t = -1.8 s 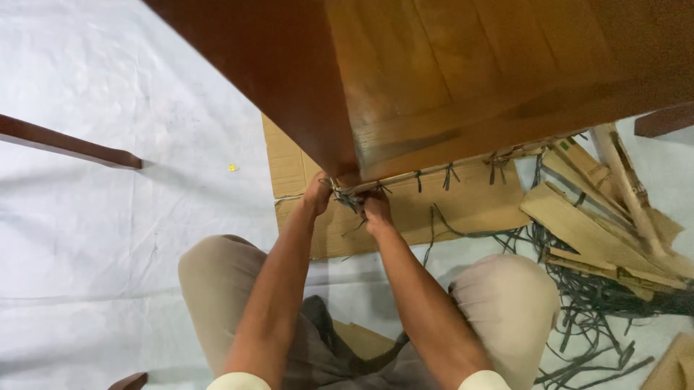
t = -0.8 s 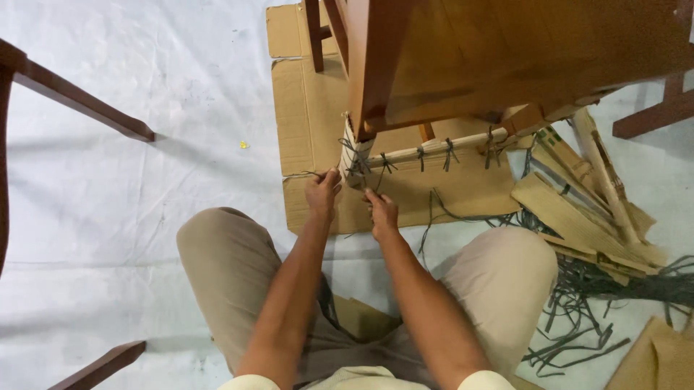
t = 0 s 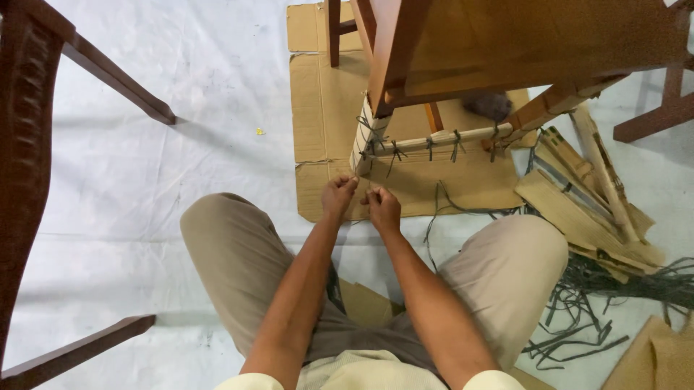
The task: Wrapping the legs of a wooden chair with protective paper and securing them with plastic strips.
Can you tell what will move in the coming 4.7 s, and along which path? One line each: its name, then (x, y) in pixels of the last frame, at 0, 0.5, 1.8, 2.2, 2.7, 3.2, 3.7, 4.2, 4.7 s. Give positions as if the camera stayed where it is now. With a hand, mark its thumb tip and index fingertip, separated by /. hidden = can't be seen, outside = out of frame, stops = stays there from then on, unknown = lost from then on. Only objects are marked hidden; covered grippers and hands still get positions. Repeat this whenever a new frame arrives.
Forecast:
left hand: (356, 178)/(355, 184) (362, 185)/(362, 190) (355, 199)/(355, 196) (353, 190)/(349, 192) (355, 185)/(357, 188) (355, 190)/(357, 189) (352, 189)/(349, 186) (344, 179)/(342, 180) (346, 178)/(343, 177)

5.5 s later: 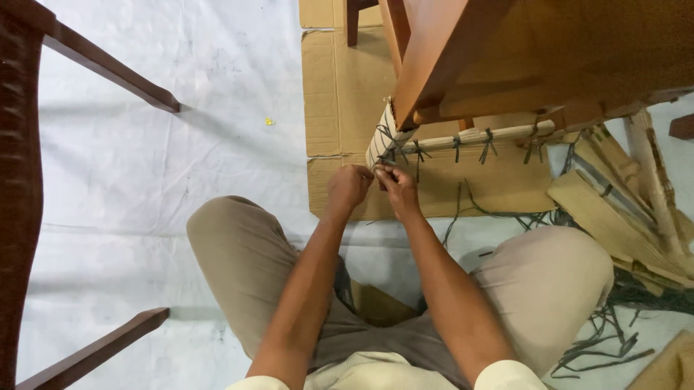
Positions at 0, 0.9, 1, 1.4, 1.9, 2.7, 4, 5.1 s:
left hand: (368, 178)/(370, 177) (370, 164)/(366, 165) (370, 164)/(368, 169) (370, 165)/(368, 166) (370, 166)/(368, 166) (363, 163)/(361, 159) (369, 170)/(369, 169) (364, 162)/(362, 160)

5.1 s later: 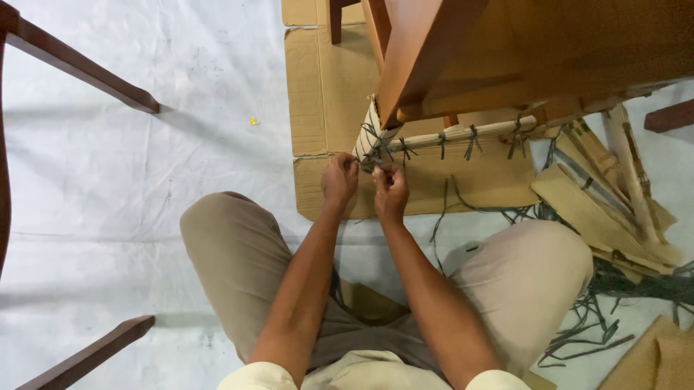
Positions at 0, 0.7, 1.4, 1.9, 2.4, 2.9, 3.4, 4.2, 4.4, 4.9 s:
thin dark plastic strip: (368, 165) (370, 159) (394, 153) stops
thin dark plastic strip: hidden hidden (448, 212) (455, 208) (422, 207) (417, 208) (413, 200) (435, 195) (434, 190) (388, 154)
left hand: (356, 161)/(354, 159) (365, 162)/(354, 156) (405, 186)/(397, 182) (406, 196)/(399, 193) (416, 200)/(414, 206) (410, 203)/(406, 204) (403, 200)/(404, 199) (404, 202)/(404, 196) (397, 182)/(395, 178) (363, 132)/(365, 137)
right hand: (376, 167)/(380, 169) (405, 194)/(407, 193) (443, 219)/(444, 210) (445, 205)/(453, 201) (420, 215)/(420, 209) (401, 229)/(397, 225) (409, 205)/(403, 207) (466, 167)/(464, 169) (482, 155)/(475, 160) (407, 158)/(408, 145)

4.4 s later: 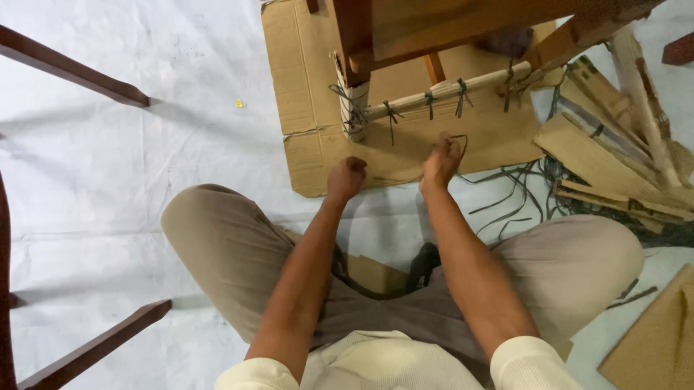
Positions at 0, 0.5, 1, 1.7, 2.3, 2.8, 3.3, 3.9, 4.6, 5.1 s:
thin dark plastic strip: (403, 177) (356, 144) (339, 161) (355, 165) (347, 172) (351, 173) (358, 171) stops
left hand: (367, 171)/(365, 168) (328, 125)/(333, 129) (326, 135)/(322, 121) (340, 162)/(336, 161) (343, 172)/(341, 170) (353, 174)/(352, 180) (354, 177)/(348, 177) (349, 178)/(346, 179) (348, 166)/(352, 174) (345, 169)/(354, 177)
right hand: (447, 137)/(441, 142) (375, 146)/(375, 133) (361, 151)/(364, 148) (369, 169)/(371, 169) (347, 184)/(347, 183) (337, 198)/(339, 195) (358, 171)/(362, 166) (353, 175)/(351, 170) (356, 172)/(353, 174) (357, 175)/(361, 176)

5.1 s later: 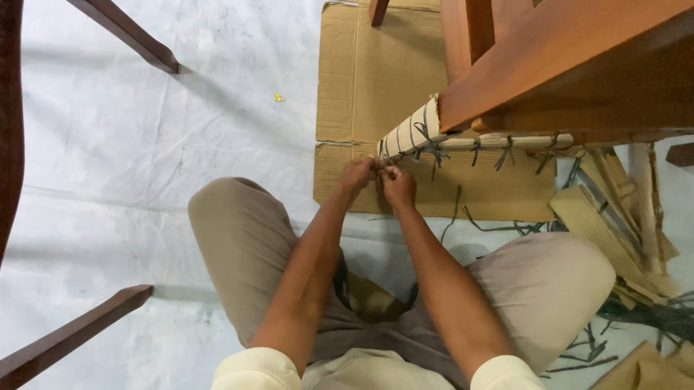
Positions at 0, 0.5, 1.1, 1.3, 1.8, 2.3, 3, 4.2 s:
left hand: (369, 160)/(376, 171) (373, 168)/(369, 166) (366, 151)/(359, 153) (359, 147)/(356, 150) (367, 164)/(374, 163) (377, 161)/(372, 161) (380, 159)/(375, 160) (376, 163)/(377, 164)
right hand: (382, 170)/(384, 171) (384, 174)/(387, 171) (397, 170)/(403, 173) (398, 171)/(403, 172) (388, 170)/(385, 163) (387, 167)/(386, 163) (386, 170)/(389, 169) (383, 169)/(382, 168)

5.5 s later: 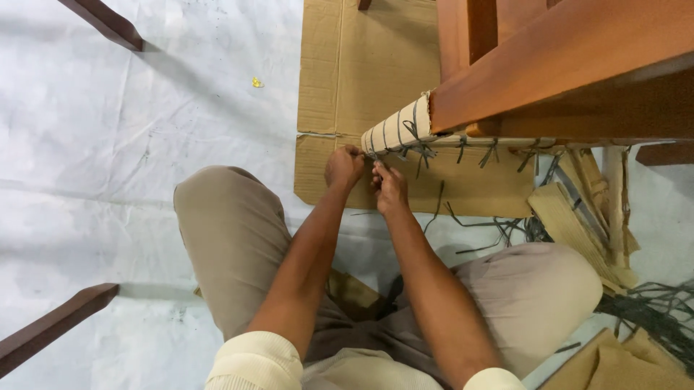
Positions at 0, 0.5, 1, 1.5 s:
long dark plastic strip: (437, 211) (437, 211) (437, 211) (457, 223)
left hand: (363, 153)/(358, 152) (363, 156)/(360, 154) (364, 161)/(360, 154) (377, 163)/(372, 156)
right hand: (378, 162)/(377, 166) (386, 159)/(372, 162) (426, 195)/(428, 185) (426, 218)/(432, 195)

